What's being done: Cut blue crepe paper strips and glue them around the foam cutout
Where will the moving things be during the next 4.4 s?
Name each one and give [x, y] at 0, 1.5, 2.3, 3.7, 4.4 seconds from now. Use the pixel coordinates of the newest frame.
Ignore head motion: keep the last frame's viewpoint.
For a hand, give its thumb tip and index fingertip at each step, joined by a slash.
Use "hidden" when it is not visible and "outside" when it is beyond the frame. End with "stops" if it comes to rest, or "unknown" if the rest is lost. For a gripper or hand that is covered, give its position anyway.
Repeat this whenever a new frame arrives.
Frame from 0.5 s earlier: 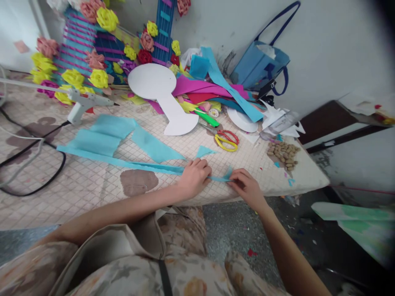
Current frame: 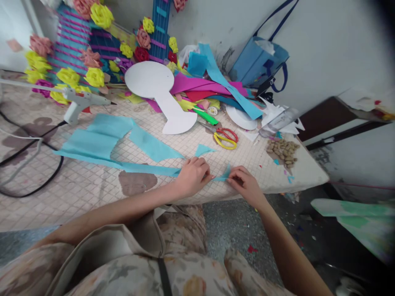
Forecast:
left hand: [212, 176]/[206, 176] [215, 183]/[215, 172] [213, 182]/[212, 175] [203, 179]/[207, 177] [206, 178]/[203, 180]

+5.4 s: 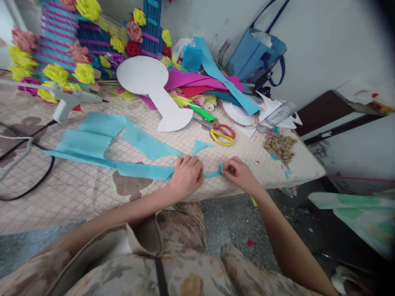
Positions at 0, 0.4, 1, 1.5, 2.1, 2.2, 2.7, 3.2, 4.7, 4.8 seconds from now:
large light blue crepe paper sheet with cut-outs: [127, 169] [127, 169] [127, 169] [126, 168] [128, 162] [128, 164] [125, 162] [126, 154] [121, 151] [108, 151]
scissors with red and yellow handles: [217, 132] [217, 132] [217, 132] [217, 132] [217, 130] [216, 130] [217, 132] [229, 138] [219, 152] [220, 154]
left hand: [200, 174]/[201, 174] [205, 178]/[215, 178] [200, 180]/[212, 177] [169, 175]/[178, 166] [143, 174]/[151, 165] [141, 172]/[150, 164] [136, 169]/[142, 168] [134, 152]/[134, 155] [131, 159]/[136, 147] [147, 162]/[153, 154]
right hand: [223, 171]/[226, 172] [224, 170]/[226, 169] [224, 170]/[228, 166] [223, 171]/[223, 164] [223, 142]/[225, 138] [220, 140]/[223, 135] [218, 138]/[226, 133] [230, 146]/[231, 141] [216, 161]/[218, 155] [218, 162]/[219, 153]

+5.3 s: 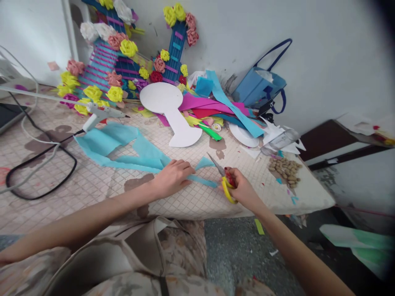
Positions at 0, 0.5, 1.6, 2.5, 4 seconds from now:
scissors with red and yellow handles: [225, 176] [222, 172] [228, 162] stops
left hand: [190, 181]/[194, 175] [187, 176]/[190, 177] [188, 180]/[188, 180] [188, 180]/[188, 180] [193, 183]/[189, 185]
right hand: [219, 187]/[225, 176] [219, 180]/[220, 171] [216, 189]/[217, 178] [215, 188]/[216, 184] [214, 188]/[216, 190]

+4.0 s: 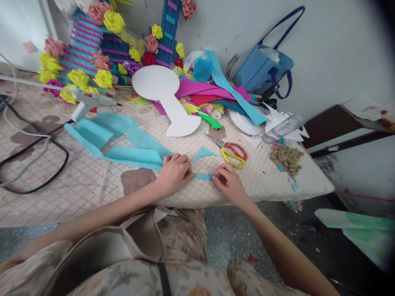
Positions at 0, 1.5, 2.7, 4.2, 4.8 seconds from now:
left hand: [192, 173]/[187, 175] [193, 183]/[203, 181] [182, 199]/[190, 198] [205, 169]/[201, 174] [204, 171]/[200, 176]
right hand: [214, 178]/[215, 180] [209, 177]/[215, 175] [212, 179]/[214, 179] [212, 161]/[211, 164] [210, 163]/[207, 165]

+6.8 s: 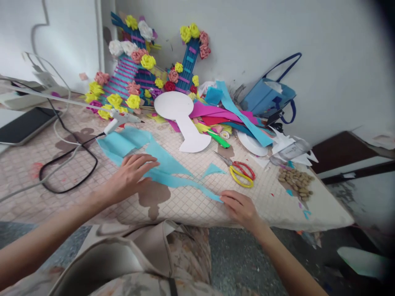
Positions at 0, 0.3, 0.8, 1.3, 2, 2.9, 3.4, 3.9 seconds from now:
large light blue crepe paper sheet with cut-outs: [153, 170] [155, 169] [156, 161] [140, 154] [140, 164] stops
scissors with red and yellow handles: [236, 169] [236, 169] [236, 169] [236, 169] [236, 169] [244, 171] [245, 195] [243, 195]
left hand: [151, 176]/[160, 166] [146, 170]/[150, 169] [143, 165]/[146, 167] [119, 162]/[125, 163] [186, 194]/[198, 189] [191, 191]/[199, 189] [191, 172]/[195, 173] [200, 176]/[204, 178]
right hand: [227, 203]/[218, 200] [229, 194]/[222, 191] [232, 184]/[227, 182] [216, 178]/[208, 176] [212, 184]/[203, 181] [247, 178]/[248, 175] [240, 199]/[242, 188] [240, 201]/[242, 191]

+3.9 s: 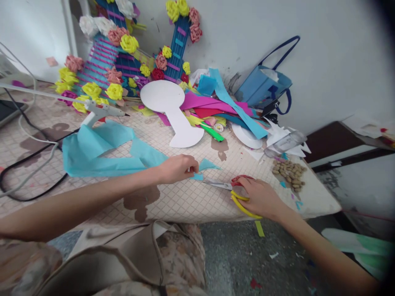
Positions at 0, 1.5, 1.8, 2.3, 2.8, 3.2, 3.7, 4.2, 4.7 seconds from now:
scissors with red and yellow handles: [236, 191] [228, 195] [227, 196] [228, 197] [229, 194] [230, 190] stops
left hand: [191, 173]/[196, 174] [193, 177]/[197, 177] [193, 177]/[197, 177] [198, 186]/[205, 184] [200, 179]/[201, 181] [202, 176]/[204, 177] [197, 178]/[205, 181] [196, 175]/[204, 180] [196, 175]/[203, 180]
right hand: [234, 196]/[236, 185] [227, 200]/[231, 189] [226, 200]/[230, 191] [227, 201]/[230, 191] [229, 198]/[232, 188] [229, 194]/[231, 184] [227, 194]/[231, 183] [230, 192]/[231, 182] [231, 191]/[234, 183]

